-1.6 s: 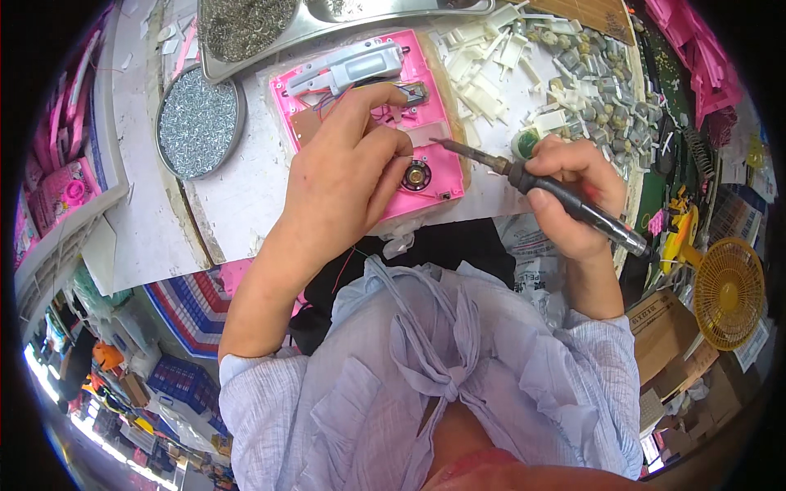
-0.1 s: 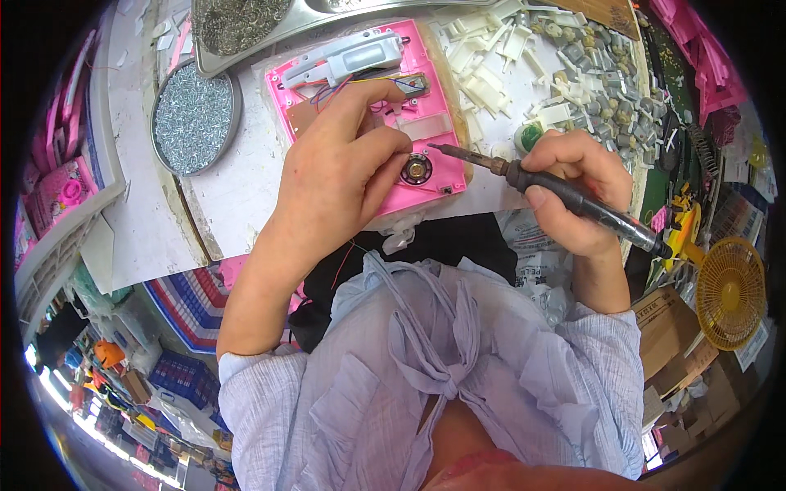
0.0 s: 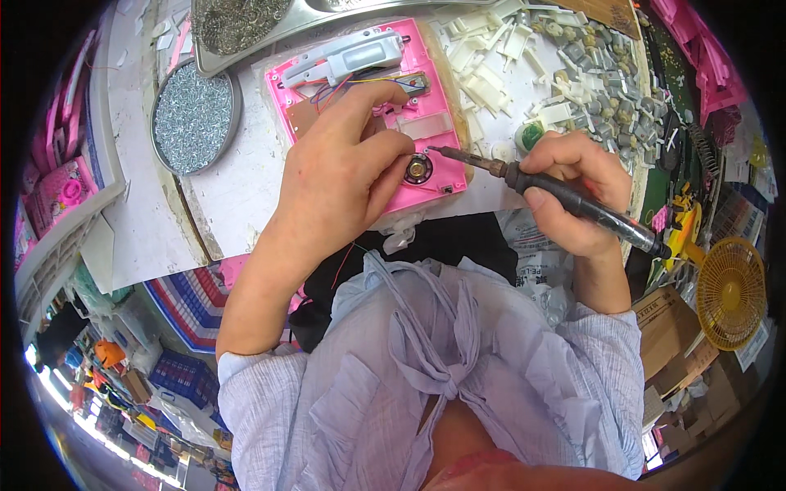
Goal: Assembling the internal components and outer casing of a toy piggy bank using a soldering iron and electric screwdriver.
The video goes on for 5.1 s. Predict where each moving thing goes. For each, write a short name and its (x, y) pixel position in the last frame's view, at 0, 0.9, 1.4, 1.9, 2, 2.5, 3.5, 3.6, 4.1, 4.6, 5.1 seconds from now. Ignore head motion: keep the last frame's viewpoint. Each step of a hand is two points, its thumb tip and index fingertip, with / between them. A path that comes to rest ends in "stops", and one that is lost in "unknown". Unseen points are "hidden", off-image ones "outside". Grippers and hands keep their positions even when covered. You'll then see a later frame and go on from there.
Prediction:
black soldering iron: (553, 193) (545, 193) (577, 197) (595, 197) (593, 196) (592, 197) (558, 189) (553, 184) (553, 180) (552, 179) (562, 190)
left hand: (398, 158)/(402, 148) (403, 165)/(406, 152) (401, 165)/(401, 156) (391, 159)/(402, 146) (391, 161)/(404, 145) (403, 181)/(416, 160) (393, 164)/(398, 146) (388, 168)/(398, 148) (389, 162)/(398, 147) (393, 160)/(395, 148) (398, 159)/(396, 147)
right hand: (526, 190)/(527, 161) (510, 187)/(508, 158) (537, 187)/(537, 156) (535, 186)/(540, 158) (533, 187)/(537, 158) (533, 188)/(537, 160) (504, 193)/(503, 161) (505, 194)/(505, 161) (504, 189)/(507, 160) (498, 188)/(500, 158) (515, 194)/(519, 167)

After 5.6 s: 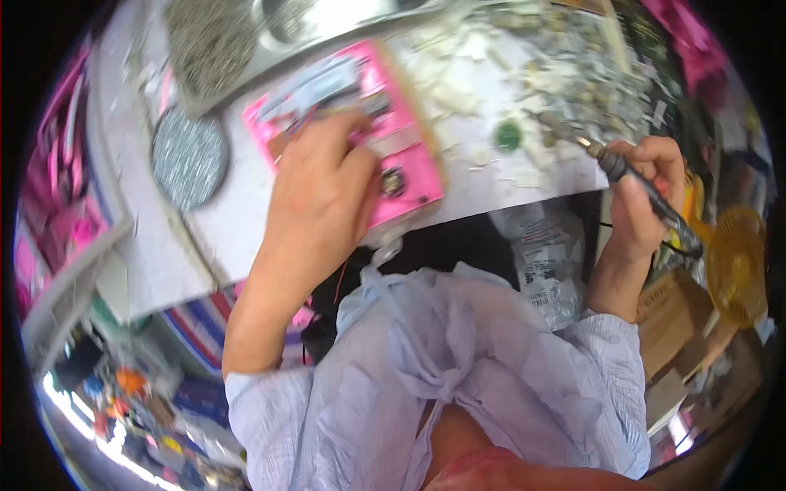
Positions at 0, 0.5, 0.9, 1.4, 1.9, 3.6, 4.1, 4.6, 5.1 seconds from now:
black soldering iron: (636, 184) (729, 206) (714, 163) stops
pink plastic back cover: hidden hidden hidden hidden hidden hidden (368, 37) (537, 58) (356, 132)
left hand: (368, 179)/(366, 164) (355, 177)/(361, 166) (336, 194)/(335, 170) (359, 197)/(367, 169) (357, 146)/(358, 114) (331, 76)/(326, 23) (273, 119)/(242, 70) (421, 161)/(399, 100) (341, 181)/(257, 120)
right hand: (620, 176)/(630, 145) (725, 190)/(724, 193) (554, 185)/(567, 156) (404, 142)/(417, 123) (393, 98)/(411, 89) unknown

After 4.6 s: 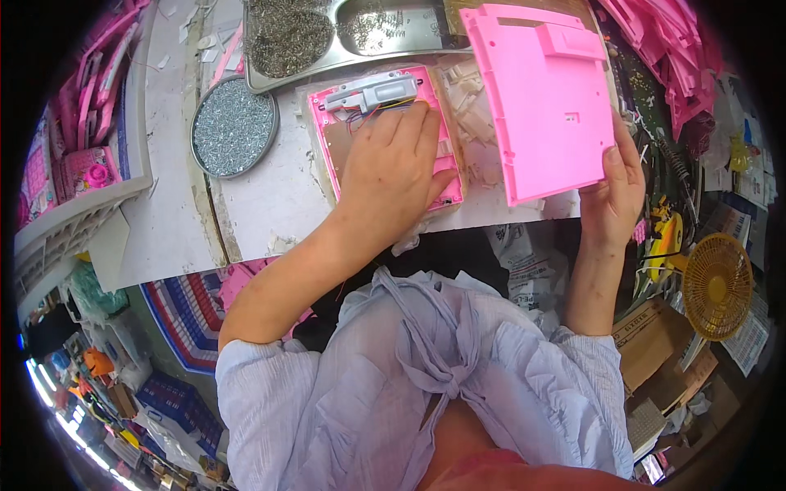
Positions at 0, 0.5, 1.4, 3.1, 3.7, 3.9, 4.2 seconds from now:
pink plastic back cover: (547, 104) (408, 133) (390, 151) (390, 146) (396, 148) (390, 149) (388, 144)
left hand: (446, 171)/(441, 117) (384, 171)/(325, 103) (363, 192)/(323, 141) (325, 118)/(312, 131) (340, 119)/(327, 130) (335, 122)/(319, 136) (300, 137)/(294, 152)
right hand: (610, 147)/(605, 112) (469, 168)/(491, 112) (442, 191)/(423, 130) (420, 67)/(422, 62) (249, 89)/(252, 82) (239, 95)/(240, 90) (236, 87)/(236, 81)

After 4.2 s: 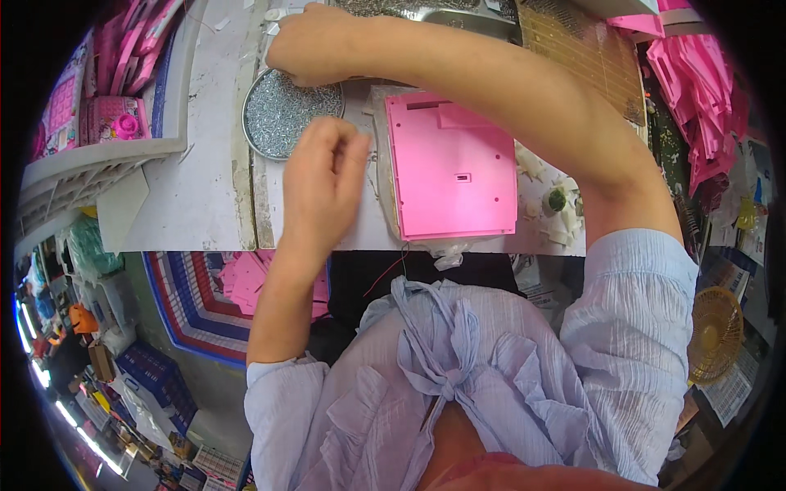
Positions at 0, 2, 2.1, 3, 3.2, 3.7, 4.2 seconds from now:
dark gray electric screwdriver: hidden hidden hidden (644, 171) (654, 180) (691, 213) (690, 215)
left hand: (372, 138)/(361, 150) (265, 97)/(253, 112) (258, 102)/(248, 112) (296, 111)/(290, 96) (294, 104)/(293, 99) (459, 200)/(464, 189) (468, 192)/(469, 184)

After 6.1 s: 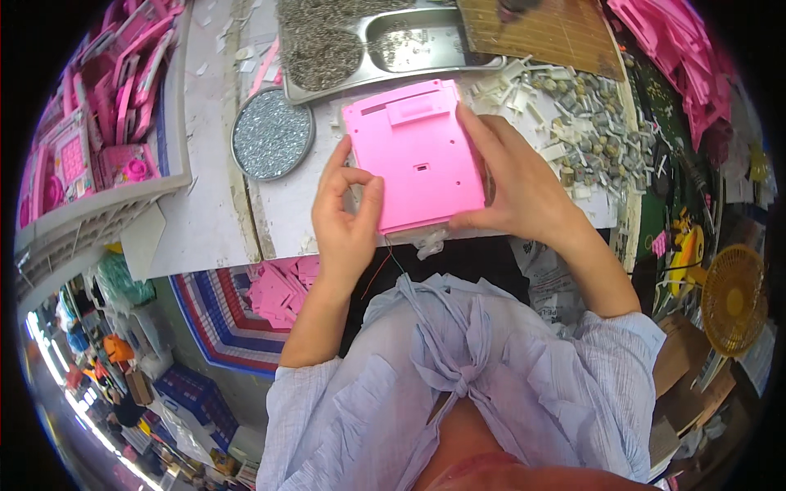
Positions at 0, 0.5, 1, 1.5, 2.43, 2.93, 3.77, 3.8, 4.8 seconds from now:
pink plastic back cover: (414, 155) (412, 155) (412, 153) (412, 154) (418, 157) (350, 133) (365, 133) (359, 135) (329, 153)
left hand: (379, 181)/(374, 180) (387, 184)/(380, 181) (379, 181)/(370, 177) (348, 180)/(349, 180) (376, 153)/(371, 152) (285, 144)/(296, 147) (300, 144)/(314, 144) (295, 146)/(309, 145) (262, 167)/(271, 165)
right hand: (459, 215)/(462, 107) (459, 217)/(462, 116) (462, 212)/(467, 126) (464, 212)/(471, 137) (463, 214)/(477, 132) (491, 194)/(489, 133) (476, 165)/(461, 142) (480, 164)/(462, 141) (465, 111)/(470, 82)

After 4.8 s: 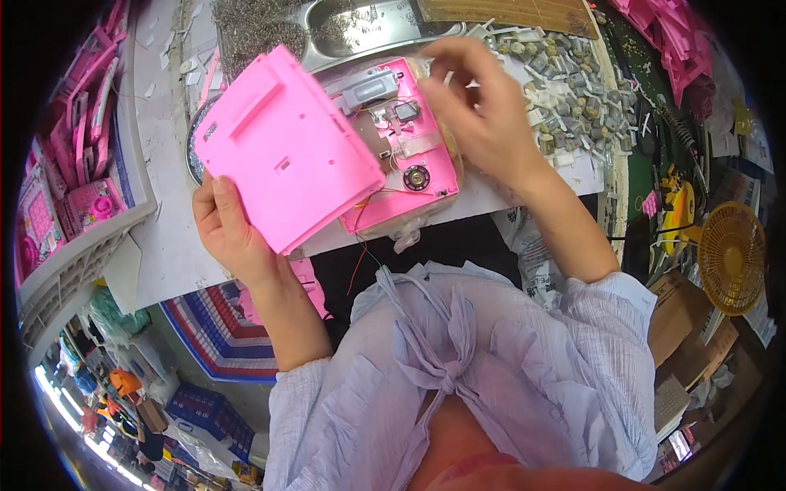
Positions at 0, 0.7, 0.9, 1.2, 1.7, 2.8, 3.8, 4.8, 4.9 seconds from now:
pink plastic back cover: (287, 152) (244, 177) (251, 186) (252, 185) (251, 186) (393, 126) (379, 140) (374, 143) (374, 145)
left hand: (218, 181)/(227, 176) (178, 211)/(191, 205) (194, 220)/(201, 215) (196, 216)/(203, 213) (195, 219)/(203, 212) (354, 123)/(339, 120) (337, 145)/(325, 146) (343, 178)/(333, 175) (341, 181)/(331, 178)
right hand: (426, 87)/(427, 54) (416, 125)/(407, 111) (407, 130)/(395, 113) (406, 132)/(394, 117) (428, 143)/(417, 135) (460, 170)/(468, 98) (446, 157)/(425, 106) (434, 171)/(404, 116) (433, 174)/(404, 118)

